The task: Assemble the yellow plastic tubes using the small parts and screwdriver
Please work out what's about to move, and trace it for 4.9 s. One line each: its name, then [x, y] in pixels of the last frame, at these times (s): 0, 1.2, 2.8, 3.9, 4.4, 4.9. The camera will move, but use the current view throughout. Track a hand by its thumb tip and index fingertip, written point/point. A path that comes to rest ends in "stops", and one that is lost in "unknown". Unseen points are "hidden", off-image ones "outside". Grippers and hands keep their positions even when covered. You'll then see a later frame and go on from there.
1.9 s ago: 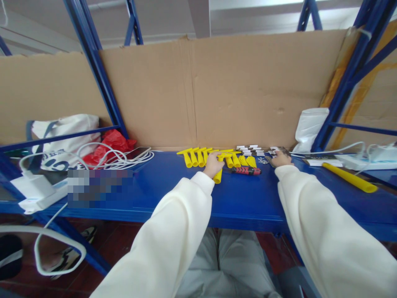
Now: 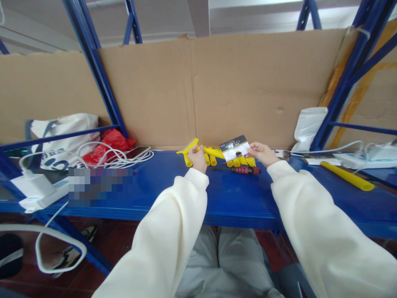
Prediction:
yellow T-shaped plastic tube: [208, 151] [237, 170] [242, 178] [325, 163] hidden hidden
black and white card sleeve: [235, 148] [230, 146] [220, 155] [317, 152] hidden hidden
right hand: [241, 148]/[247, 150] [236, 147]/[243, 150] [228, 167]/[223, 163] [321, 165]/[313, 160] unknown

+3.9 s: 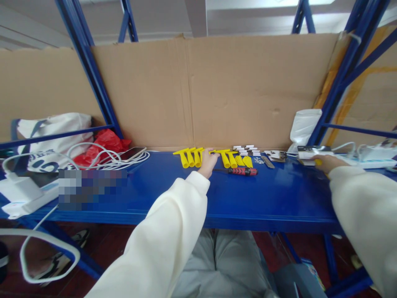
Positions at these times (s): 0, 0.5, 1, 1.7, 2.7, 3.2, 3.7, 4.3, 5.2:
yellow T-shaped plastic tube: [320, 163] hidden hidden [343, 175] stops
yellow T-shaped plastic tube: [225, 160] [225, 160] [225, 160] [225, 160] [224, 155] [227, 149] [242, 148] [238, 151] [221, 157]
left hand: [218, 153]/[213, 148] [218, 155]/[215, 150] [218, 158]/[220, 154] [231, 165]/[231, 166] [228, 160]/[227, 149] [224, 144]/[220, 134] [236, 149]/[238, 143] [230, 160]/[226, 151] [223, 159]/[220, 157]

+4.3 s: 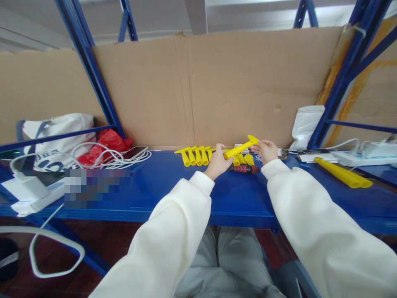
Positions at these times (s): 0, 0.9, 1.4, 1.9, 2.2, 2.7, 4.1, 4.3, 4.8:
yellow T-shaped plastic tube: [239, 149] [223, 155] [222, 157] [222, 158] [223, 158] [222, 158] [220, 160] stops
gray metal blade: [269, 159] [269, 159] [269, 159] [269, 159] [269, 159] [267, 156] [232, 152] [233, 152] [233, 158]
left hand: [231, 158]/[227, 150] [224, 158]/[222, 156] [225, 159]/[222, 158] [225, 160]/[223, 158] [225, 161]/[223, 158] [225, 160]/[223, 159] [226, 158]/[230, 152] stops
right hand: [254, 140]/[261, 140] [232, 157]/[231, 154] [266, 151]/[264, 151] [263, 156]/[274, 157] [264, 156]/[273, 159] [265, 153]/[273, 155] [235, 154]/[239, 158] stops

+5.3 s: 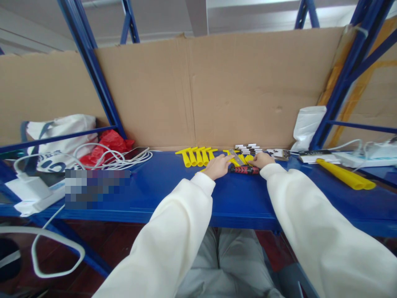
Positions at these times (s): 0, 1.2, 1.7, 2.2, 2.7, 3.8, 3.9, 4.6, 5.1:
small yellow plastic clamp plate: [249, 158] [261, 147] [244, 152] [239, 159] [239, 162] stops
left hand: [229, 162]/[234, 156] [230, 162]/[234, 156] [230, 164]/[232, 153] [231, 164]/[232, 156] [232, 165]/[234, 159] [231, 164]/[233, 159] [231, 164]/[233, 159] [232, 165]/[233, 164] [231, 165]/[233, 166]
right hand: [248, 162]/[253, 165] [261, 141]/[258, 144] [243, 149]/[245, 148] [234, 155]/[238, 156] [234, 156]/[238, 157] [262, 159]/[257, 160] [260, 159]/[255, 161] [256, 162]/[257, 164] [254, 157]/[253, 159]

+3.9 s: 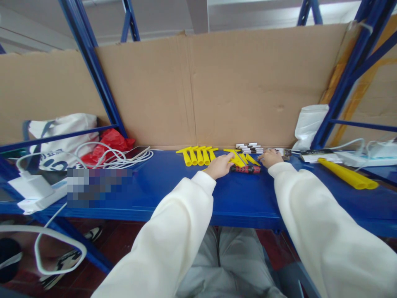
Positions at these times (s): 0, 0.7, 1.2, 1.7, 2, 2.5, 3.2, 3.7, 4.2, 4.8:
yellow T-shaped plastic tube: [225, 164] [225, 165] [224, 166] [225, 165] [225, 166] [225, 165] [225, 164] [226, 163] [222, 166] [218, 169]
small yellow plastic clamp plate: [238, 161] [238, 162] [239, 162] [240, 164] [241, 165] [241, 165] [240, 161] [239, 158] [232, 154] [224, 150]
right hand: [261, 159]/[256, 160] [257, 161]/[257, 163] [255, 156]/[254, 158] [237, 156]/[237, 156] [237, 155]/[238, 156] [238, 155]/[241, 150] [234, 155]/[237, 156] [236, 150]/[237, 155] [267, 157]/[265, 159] [267, 160]/[264, 162]

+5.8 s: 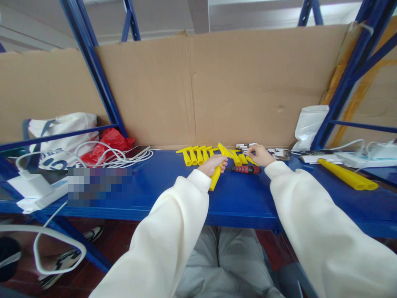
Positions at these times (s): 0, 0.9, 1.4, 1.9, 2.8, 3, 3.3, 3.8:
red and black screwdriver: [245, 169] [245, 169] [244, 169] [244, 169] [242, 152] [246, 149] [255, 144] [255, 143]
small yellow plastic clamp plate: [225, 151] [222, 149] [221, 148] [220, 147] [218, 149] [217, 149] [216, 149] [219, 151]
right hand: [248, 154]/[246, 155] [233, 156]/[229, 154] [229, 167]/[225, 151] [239, 168]/[244, 171] [246, 142]/[252, 145] [252, 135]/[257, 141] [269, 125]/[271, 137] [271, 125]/[272, 136]

